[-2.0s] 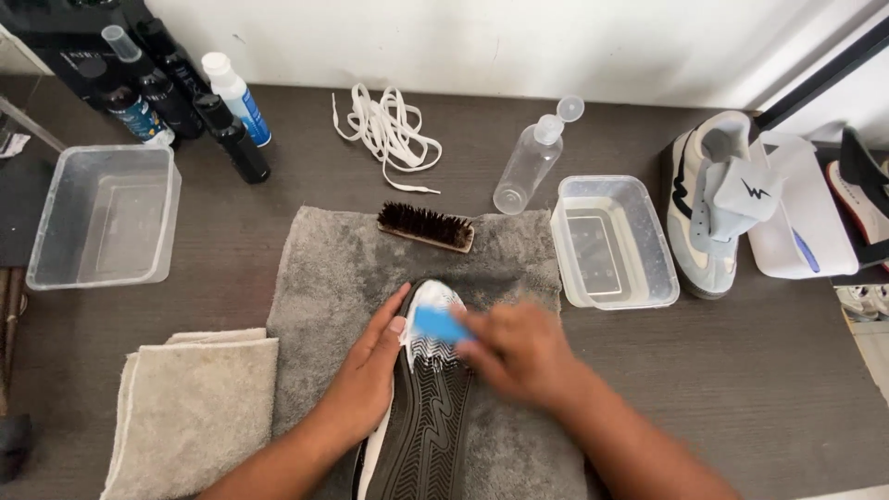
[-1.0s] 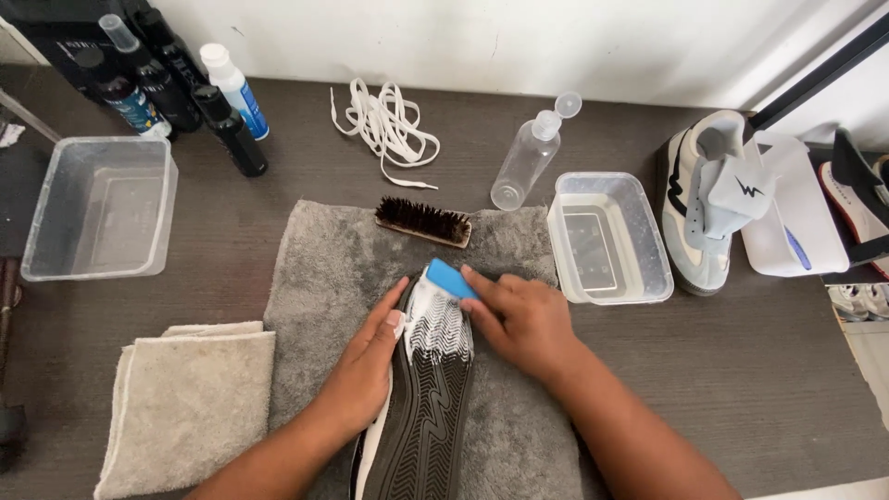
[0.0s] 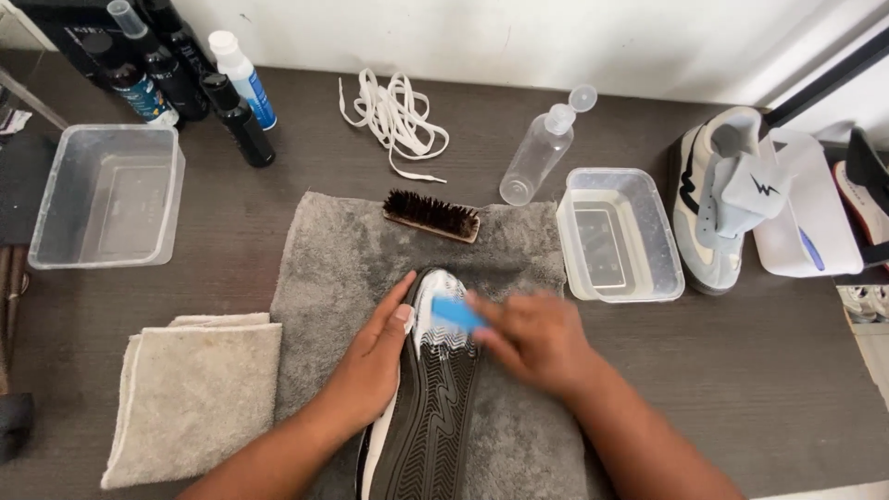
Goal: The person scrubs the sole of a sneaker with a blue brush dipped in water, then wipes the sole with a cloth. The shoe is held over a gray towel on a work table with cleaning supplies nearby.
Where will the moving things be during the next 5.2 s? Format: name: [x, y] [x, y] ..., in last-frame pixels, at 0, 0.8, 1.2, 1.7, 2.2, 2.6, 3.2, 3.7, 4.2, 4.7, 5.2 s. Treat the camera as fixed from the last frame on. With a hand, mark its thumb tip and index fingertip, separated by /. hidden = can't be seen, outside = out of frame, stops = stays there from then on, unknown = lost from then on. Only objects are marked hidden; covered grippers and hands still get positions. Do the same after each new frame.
black-soled sneaker: [424, 394] [421, 398] [420, 400] [415, 396] [424, 397] [444, 408] [436, 421] [426, 412] [423, 396] [410, 429] [417, 417]
blue scrub brush with red handle: [457, 312] [457, 308] [460, 301] [489, 259] [464, 276] [463, 272] stops
beige cloth: [195, 399] [195, 399] [195, 399] [195, 399] [195, 399] [195, 399] [186, 395] [124, 332] [425, 247] [391, 322] [380, 334]
left hand: [402, 308]/[414, 272] [402, 309]/[414, 273] [397, 310]/[410, 277] [384, 314]/[405, 289] [386, 306]/[403, 282] [416, 313]/[428, 285] [406, 321]/[411, 325] [403, 306]/[421, 284] [392, 309]/[419, 301] [406, 302]/[432, 314] [395, 270]/[424, 279]
right hand: [476, 334]/[468, 299] [474, 330]/[470, 293] [476, 324]/[470, 293] [501, 287]/[506, 261] [460, 306]/[455, 284] [252, 345]/[241, 294] [215, 363]/[229, 332] [165, 324]/[158, 292] [472, 314]/[469, 296] [414, 385]/[424, 263] [365, 391]/[366, 249]

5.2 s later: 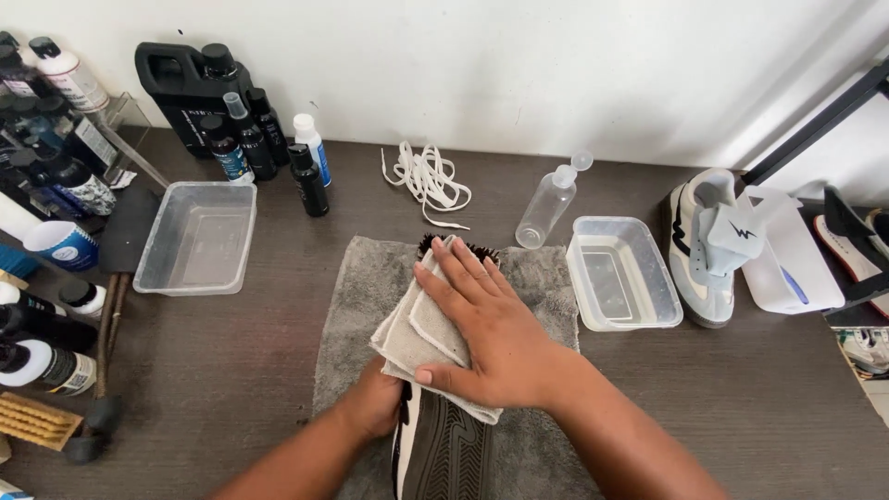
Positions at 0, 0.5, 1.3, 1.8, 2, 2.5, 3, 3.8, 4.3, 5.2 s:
black-soled sneaker: [444, 437] [447, 421] [443, 407] [449, 390] [446, 408] [449, 393] [453, 390] [451, 402] [448, 396] [438, 404]
beige cloth: [428, 333] [448, 328] [457, 352] [496, 286] [451, 323] [482, 294] [502, 257] [464, 299] [480, 283] [453, 348]
left hand: [426, 301]/[451, 310] [441, 309]/[474, 317] [416, 314]/[474, 349] [417, 307]/[474, 334] [416, 315]/[469, 335] [422, 308]/[477, 335] [424, 308]/[478, 338] [427, 317]/[464, 318] [428, 312]/[477, 344] [414, 303]/[481, 330]
right hand: [416, 379]/[417, 267] [441, 332]/[423, 289] [470, 340]/[448, 324] [512, 289]/[497, 280] [432, 342]/[454, 321] [478, 301]/[473, 267] [502, 269]/[508, 250] [458, 323]/[459, 316] [477, 306]/[485, 300] [449, 367]/[459, 360]

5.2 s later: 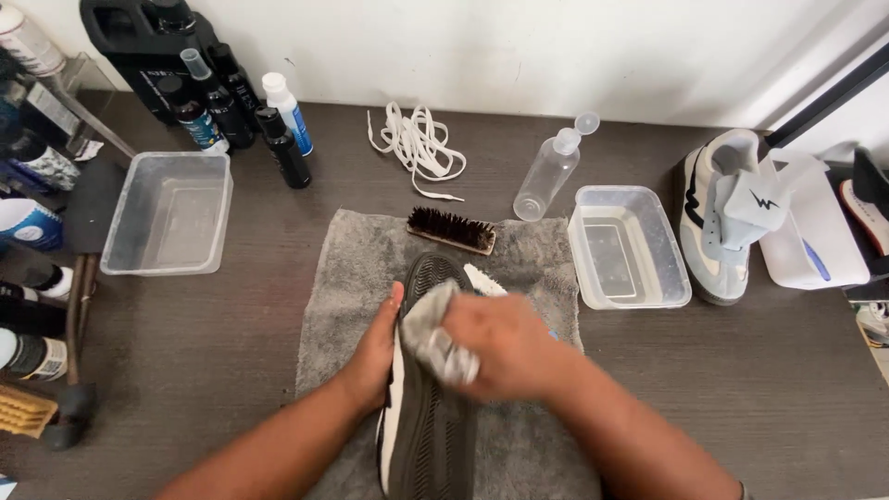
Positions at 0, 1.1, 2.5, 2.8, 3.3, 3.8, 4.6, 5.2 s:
beige cloth: [438, 337] [490, 290] [474, 331] [468, 351] [475, 346] [471, 348] [483, 326] [482, 332]
left hand: [399, 286]/[471, 313] [398, 286]/[444, 302] [415, 302]/[428, 270] [406, 301]/[426, 268] [416, 307]/[439, 267] [418, 307]/[441, 266] [431, 310]/[448, 269] [423, 312]/[446, 268]
right hand: [434, 357]/[445, 350] [494, 317]/[501, 303] [457, 329]/[469, 328] [458, 353]/[468, 346] [460, 352]/[470, 352] [453, 357]/[460, 351] [465, 327]/[479, 325] [467, 347]/[487, 332]

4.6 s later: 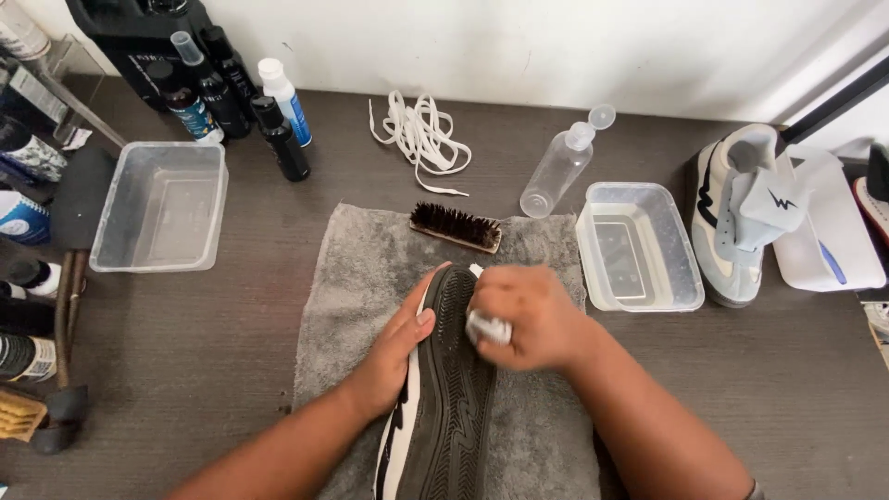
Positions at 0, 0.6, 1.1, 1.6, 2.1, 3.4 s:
beige cloth: [488, 328] [487, 334] [493, 326] [489, 314] [463, 331] [476, 295]
right hand: [470, 330]/[484, 327] [471, 350]/[491, 333] [481, 333]/[500, 326] [471, 327]/[489, 318] [447, 348]/[463, 337] [470, 289]/[474, 299]

